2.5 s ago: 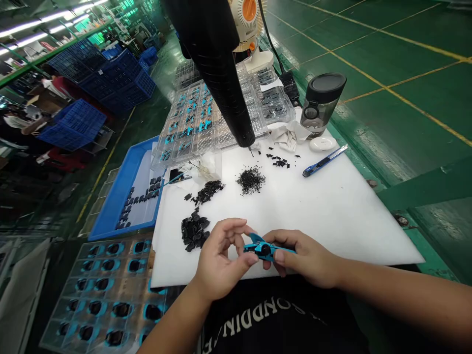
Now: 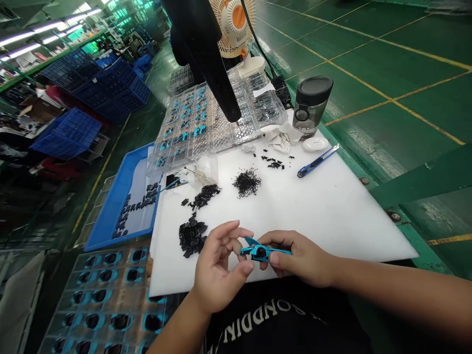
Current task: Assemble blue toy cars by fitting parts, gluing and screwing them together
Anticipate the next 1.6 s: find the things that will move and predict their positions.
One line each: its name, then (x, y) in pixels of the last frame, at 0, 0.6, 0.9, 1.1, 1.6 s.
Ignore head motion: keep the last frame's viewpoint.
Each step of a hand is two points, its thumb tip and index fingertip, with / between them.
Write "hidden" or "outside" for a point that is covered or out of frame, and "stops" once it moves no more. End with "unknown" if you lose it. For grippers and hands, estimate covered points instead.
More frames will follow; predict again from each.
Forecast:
left hand: (250, 263)/(235, 226) (249, 255)/(249, 241) (243, 263)/(234, 233) (230, 239)/(238, 228) (245, 240)/(247, 234)
right hand: (266, 256)/(255, 254) (264, 256)/(253, 254) (263, 259)/(255, 246) (263, 271)/(257, 236) (259, 262)/(255, 235)

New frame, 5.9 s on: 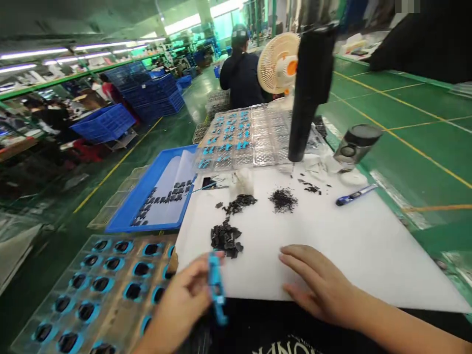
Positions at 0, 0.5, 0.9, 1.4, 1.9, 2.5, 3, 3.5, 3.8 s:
blue toy car shell: (217, 287) (312, 254) (317, 240) (317, 240) (320, 240) (323, 242) (320, 239) (325, 248) (329, 250)
left hand: (217, 287)/(217, 270) (287, 260)/(298, 266) (277, 257)/(278, 259) (276, 265)/(280, 263) (279, 271)/(284, 268) (278, 271)/(283, 267) (282, 268)/(285, 264) (280, 272)/(286, 267) (283, 273)/(288, 269)
right hand: (290, 282)/(281, 256) (313, 268)/(304, 236) (319, 227)/(298, 230) (321, 224)/(298, 231) (322, 225)/(299, 231) (322, 226)/(300, 233) (322, 224)/(299, 229) (335, 243)/(314, 238) (332, 247)/(315, 238)

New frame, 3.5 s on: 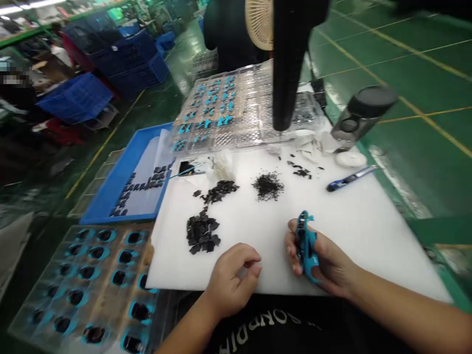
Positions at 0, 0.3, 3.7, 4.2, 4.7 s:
blue toy car shell: (307, 247) (311, 249) hidden hidden (302, 238)
left hand: (257, 267)/(263, 263) (260, 269)/(265, 265) (176, 170)/(174, 169) (174, 171)/(173, 171) (156, 190)/(154, 184)

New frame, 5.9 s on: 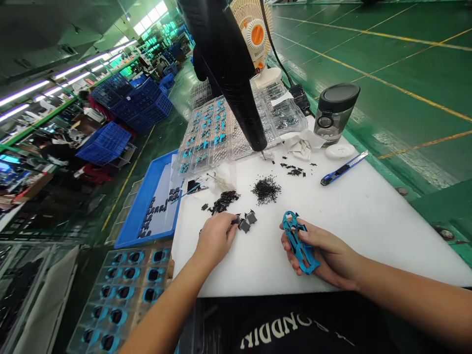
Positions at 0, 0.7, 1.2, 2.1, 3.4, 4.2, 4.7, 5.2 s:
dark gray plastic insert: (244, 226) (245, 224) (245, 225) (251, 250) (251, 253) (293, 235) stops
left hand: (234, 225)/(236, 220) (245, 228)/(245, 224) (242, 227)/(246, 225) (246, 258)/(251, 247) (241, 263)/(247, 257) (296, 255)/(301, 246) (292, 250)/(301, 247) (292, 257)/(303, 245)
right hand: (297, 231)/(290, 232) (297, 232)/(289, 231) (296, 232)/(287, 230) (299, 214)/(279, 217) (299, 216)/(278, 219) stops

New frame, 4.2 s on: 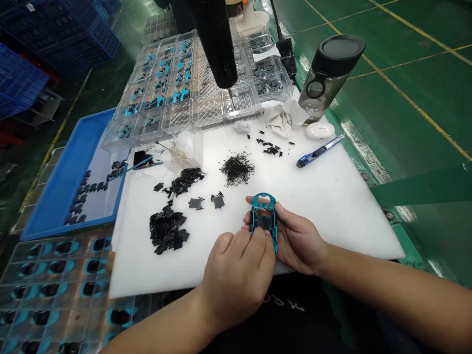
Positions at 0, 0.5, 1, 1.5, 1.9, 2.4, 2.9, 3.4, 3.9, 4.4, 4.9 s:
blue toy car shell: (264, 222) (264, 224) (264, 224) (264, 222) (264, 236) (257, 242) (259, 245) (261, 247) (259, 245) (258, 244) (255, 244)
dark gray plastic insert: (263, 222) (264, 222) (264, 222) (264, 220) (263, 233) (254, 237) (258, 240) (260, 242) (259, 242) (257, 241) (253, 241)
left hand: (264, 246)/(270, 234) (260, 241)/(270, 235) (260, 246)/(272, 232) (262, 256)/(270, 234) (276, 264)/(256, 216) (272, 261)/(248, 213) (265, 255)/(252, 219) (267, 257)/(256, 223) (267, 255)/(251, 222) (265, 252)/(245, 218) (264, 253)/(242, 216)
right hand: (271, 202)/(250, 200) (271, 203)/(249, 201) (271, 203)/(250, 200) (273, 202)/(253, 200) (266, 206)/(245, 212) (254, 236)/(244, 243) (250, 239)/(252, 260) (251, 239)/(253, 262) (255, 237)/(252, 256) (253, 245)/(250, 257) (252, 246)/(245, 257)

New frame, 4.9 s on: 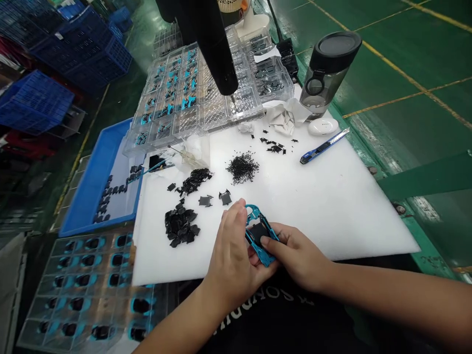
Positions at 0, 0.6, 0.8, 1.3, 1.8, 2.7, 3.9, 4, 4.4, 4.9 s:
blue toy car shell: (260, 235) (262, 235) (262, 235) (269, 230) (272, 217) (270, 219) (274, 219) stops
dark gray plastic insert: (258, 232) (259, 233) (260, 233) (269, 229) (271, 217) stops
left hand: (269, 245)/(246, 208) (272, 247)/(249, 210) (272, 248)/(248, 209) (266, 296)/(237, 208) (237, 242)/(240, 227) stops
right hand: (257, 236)/(251, 247) (257, 233)/(255, 248) (258, 235)/(254, 246) (275, 202)/(252, 204) (280, 194)/(257, 194) stops

